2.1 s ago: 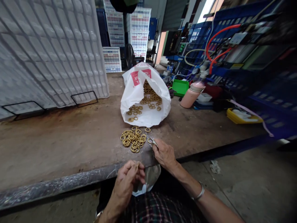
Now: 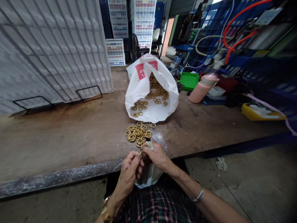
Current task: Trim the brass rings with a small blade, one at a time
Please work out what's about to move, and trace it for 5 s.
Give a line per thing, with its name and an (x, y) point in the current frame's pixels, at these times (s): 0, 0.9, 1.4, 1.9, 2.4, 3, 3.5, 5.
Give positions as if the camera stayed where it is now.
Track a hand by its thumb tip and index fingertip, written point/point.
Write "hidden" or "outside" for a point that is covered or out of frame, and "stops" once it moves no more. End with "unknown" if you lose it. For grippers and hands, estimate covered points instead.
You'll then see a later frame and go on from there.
small blade with white handle: (150, 144) (151, 143) (154, 124) (158, 130) (154, 141) (150, 146) (146, 153) (151, 143)
brass ring: (140, 154) (148, 163) (140, 163) hidden hidden hidden hidden hidden
brass ring: (153, 125) (153, 125) (153, 126) (156, 131) (147, 151) (143, 152) (142, 152) (141, 159)
left hand: (140, 154)/(142, 161) (146, 162)/(147, 171) (141, 159)/(141, 157) (143, 153)/(141, 154) (145, 155)/(147, 151) (143, 152)/(144, 158) (142, 151)/(141, 157) (140, 159)/(142, 166)
right hand: (143, 146)/(145, 153) (155, 146)/(150, 143) (154, 125)/(155, 124) (155, 133)/(154, 134) (146, 146)/(148, 149) (144, 149)/(146, 153) (149, 154)/(145, 154) (155, 146)/(150, 143)

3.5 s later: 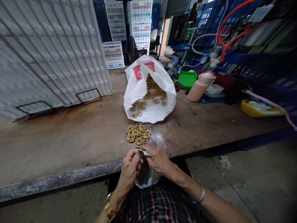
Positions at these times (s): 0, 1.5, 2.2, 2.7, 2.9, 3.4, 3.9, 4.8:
small blade with white handle: (145, 153) (150, 143) (148, 134) (153, 134) (152, 139) (148, 145) (146, 145) (141, 153)
brass ring: (140, 152) (138, 159) (135, 164) hidden hidden hidden hidden hidden
brass ring: hidden hidden hidden (148, 140) (143, 148) (140, 152) (140, 154) (136, 153)
left hand: (140, 151)/(140, 157) (138, 159)/(140, 166) (135, 155)/(136, 159) (139, 151)/(138, 144) (140, 153)/(142, 145) (144, 153)/(145, 155) (140, 153)/(141, 159) (138, 152)/(139, 158)
right hand: (148, 154)/(144, 154) (153, 146)/(149, 143) (150, 137)/(147, 134) (147, 138)/(146, 137) (145, 145)/(145, 143) (141, 148)/(145, 152) (141, 149)/(143, 153) (147, 155)/(142, 153)

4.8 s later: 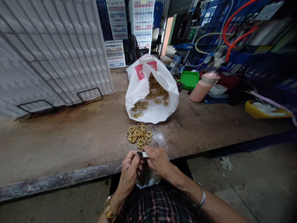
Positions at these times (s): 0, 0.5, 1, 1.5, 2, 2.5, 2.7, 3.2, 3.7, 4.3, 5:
small blade with white handle: (143, 154) (143, 156) (156, 131) (150, 132) (153, 132) (151, 140) (149, 143) (145, 147) (146, 151) (142, 156) (144, 151)
brass ring: (138, 154) (140, 153) (141, 160) (139, 163) hidden hidden hidden hidden hidden hidden hidden
brass ring: hidden hidden hidden hidden (151, 135) (144, 152) (141, 151) (139, 156) (138, 155) (137, 157) (139, 161)
left hand: (140, 153)/(140, 159) (141, 154)/(141, 160) (141, 155)/(145, 163) (139, 155)/(139, 158) (140, 152)/(139, 157) (145, 156)/(145, 149) (143, 153)/(144, 153) (139, 156)/(140, 160) (138, 156)/(139, 161) (137, 156)/(138, 162) (139, 162)/(138, 169)
right hand: (149, 156)/(144, 154) (148, 158)/(143, 156) (156, 133)/(153, 131) (152, 135)/(149, 132) (154, 135)/(151, 132) (146, 147)/(144, 147) (142, 147)/(143, 152) (140, 152)/(140, 156) (146, 153)/(143, 155) (148, 158)/(143, 156) (149, 156)/(146, 153)

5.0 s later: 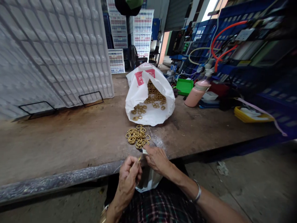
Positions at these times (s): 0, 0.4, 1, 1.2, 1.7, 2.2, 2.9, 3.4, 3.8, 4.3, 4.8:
small blade with white handle: (143, 151) (150, 135) (151, 136) (145, 146) (146, 145) (145, 147) (145, 150) (141, 155) (140, 155) (149, 132) (147, 124)
brass ring: hidden hidden (148, 138) (139, 146) (138, 152) (137, 153) (137, 153) (135, 154) (135, 155) (133, 156) (129, 155)
left hand: (139, 159)/(138, 167) (135, 155)/(138, 158) (135, 153)/(135, 157) (136, 150)/(137, 152) (138, 151)/(138, 155) (139, 153)/(140, 156) (136, 153)/(137, 158) (136, 153)/(137, 158) (135, 154)/(136, 160) (131, 153)/(134, 159) (129, 153)/(131, 151)
right hand: (148, 156)/(145, 153) (150, 137)/(150, 135) (151, 138)/(148, 137) (145, 147)/(141, 146) (140, 146)/(141, 152) (138, 148)/(141, 153) (143, 151)/(140, 152) (145, 156)/(140, 154) (146, 159)/(140, 155) (152, 134)/(149, 134) (147, 125)/(144, 122)

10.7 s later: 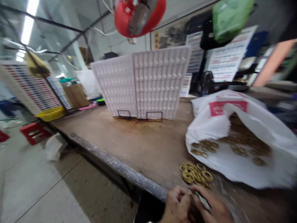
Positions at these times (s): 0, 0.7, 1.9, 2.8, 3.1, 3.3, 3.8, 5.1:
small blade with white handle: (202, 199) (207, 191) (191, 201) (212, 188) (215, 174) (212, 172) (221, 185) (197, 197)
brass ring: hidden (192, 192) (191, 192) (193, 203) (191, 208) (189, 207) hidden hidden
brass ring: hidden hidden hidden hidden hidden hidden (215, 182) (190, 191)
left hand: (189, 193)/(190, 201) (193, 194)/(192, 195) (189, 194)/(188, 194) (193, 202)/(193, 210) (191, 202)/(189, 205) (189, 201)/(190, 203) (193, 190)/(190, 191) (190, 192)/(188, 199)
right hand: (193, 196)/(188, 190) (196, 186)/(196, 197) (197, 206)/(190, 201) (220, 196)/(211, 188) (215, 176)/(213, 174) (210, 174)/(210, 171) (215, 182)/(211, 179) (197, 197)/(191, 194)

